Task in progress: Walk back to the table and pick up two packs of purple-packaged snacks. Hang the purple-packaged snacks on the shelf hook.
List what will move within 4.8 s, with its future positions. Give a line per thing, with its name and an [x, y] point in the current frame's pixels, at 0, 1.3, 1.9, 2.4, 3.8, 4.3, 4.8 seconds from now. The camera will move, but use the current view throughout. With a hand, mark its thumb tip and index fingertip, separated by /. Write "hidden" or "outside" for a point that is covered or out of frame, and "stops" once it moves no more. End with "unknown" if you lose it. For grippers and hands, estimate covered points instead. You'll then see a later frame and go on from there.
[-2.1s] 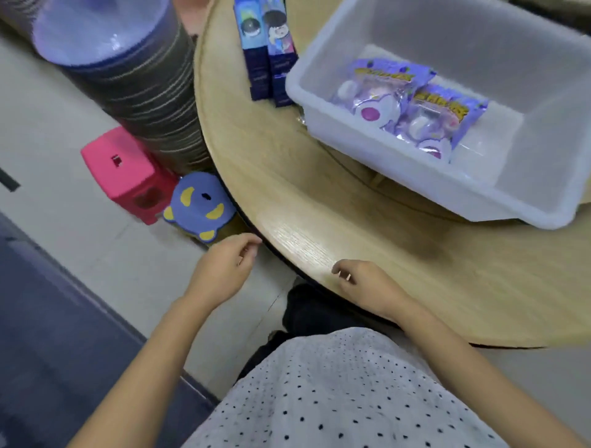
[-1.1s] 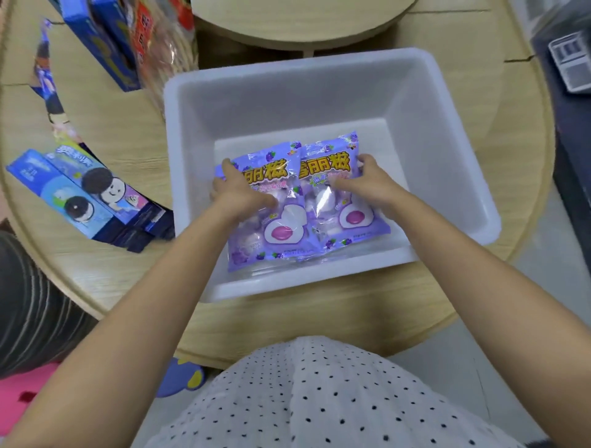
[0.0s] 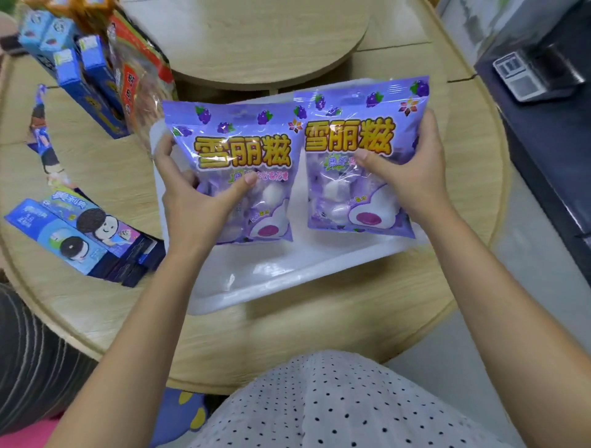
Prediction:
purple marshmallow bag: [240, 174] outside outside outside outside outside outside
purple marshmallow bag: [360, 159] outside outside outside outside outside outside
left hand: [248, 173]/[179, 137] outside outside outside outside outside outside
right hand: [355, 153]/[389, 115] outside outside outside outside outside outside

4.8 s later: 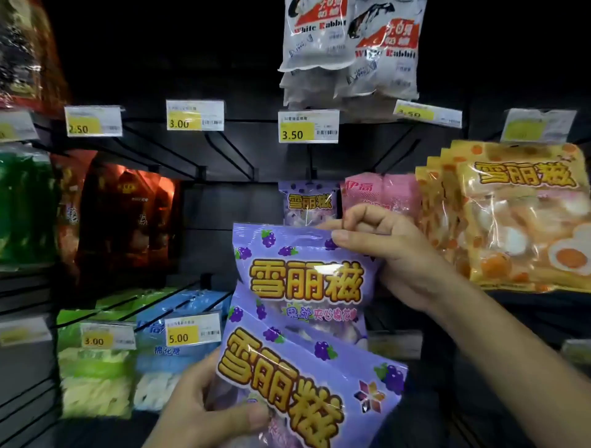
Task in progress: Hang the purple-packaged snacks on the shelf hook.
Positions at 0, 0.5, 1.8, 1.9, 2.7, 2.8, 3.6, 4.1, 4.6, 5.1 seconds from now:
purple marshmallow bag: [300, 390] [294, 345] [276, 226] [276, 227] [274, 224] [275, 224] [275, 228] [284, 230] [304, 218] [296, 203]
purple marshmallow bag: [305, 286] [305, 252] [328, 208] [329, 214] [328, 207] [328, 207] [327, 208] [318, 166] [277, 257] [277, 257]
left hand: outside/[278, 359] [268, 405]/[280, 336] [260, 217]/[269, 200] [263, 218]/[270, 202] [257, 214]/[266, 201] [257, 214]/[268, 199] [257, 215]/[270, 204] [272, 225]/[271, 207] [291, 194]/[292, 187] [266, 142]/[269, 151]
right hand: [335, 245]/[351, 235] [332, 203]/[334, 190] [321, 138]/[322, 129] [321, 143]/[321, 136] [317, 148]/[320, 134] [315, 150]/[321, 131] [311, 150]/[313, 138] [338, 156]/[339, 141] [341, 164]/[358, 153] [336, 142]/[349, 130]

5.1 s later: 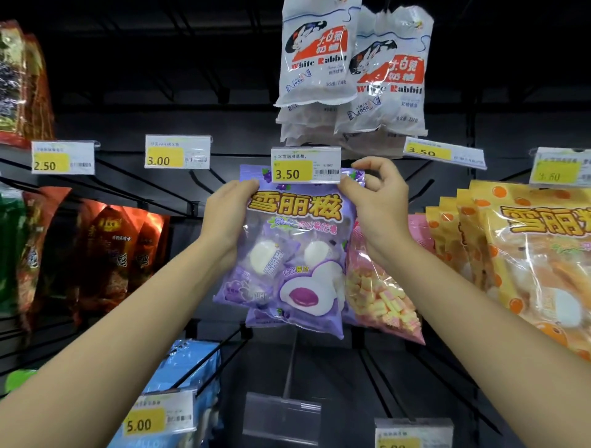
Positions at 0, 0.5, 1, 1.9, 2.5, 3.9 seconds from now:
purple marshmallow bag: [292, 249] [298, 247] [297, 263] [295, 247] [298, 246] [303, 259]
left hand: [259, 181]/[261, 191] [254, 167]/[263, 195] [253, 182]/[252, 216] [265, 170]/[268, 182] [266, 162]/[269, 184] [298, 284]/[256, 207]
right hand: [338, 181]/[352, 169] [338, 176]/[347, 168] [335, 194]/[339, 191] [329, 178]/[340, 173] [341, 180]/[324, 169] [325, 254]/[348, 207]

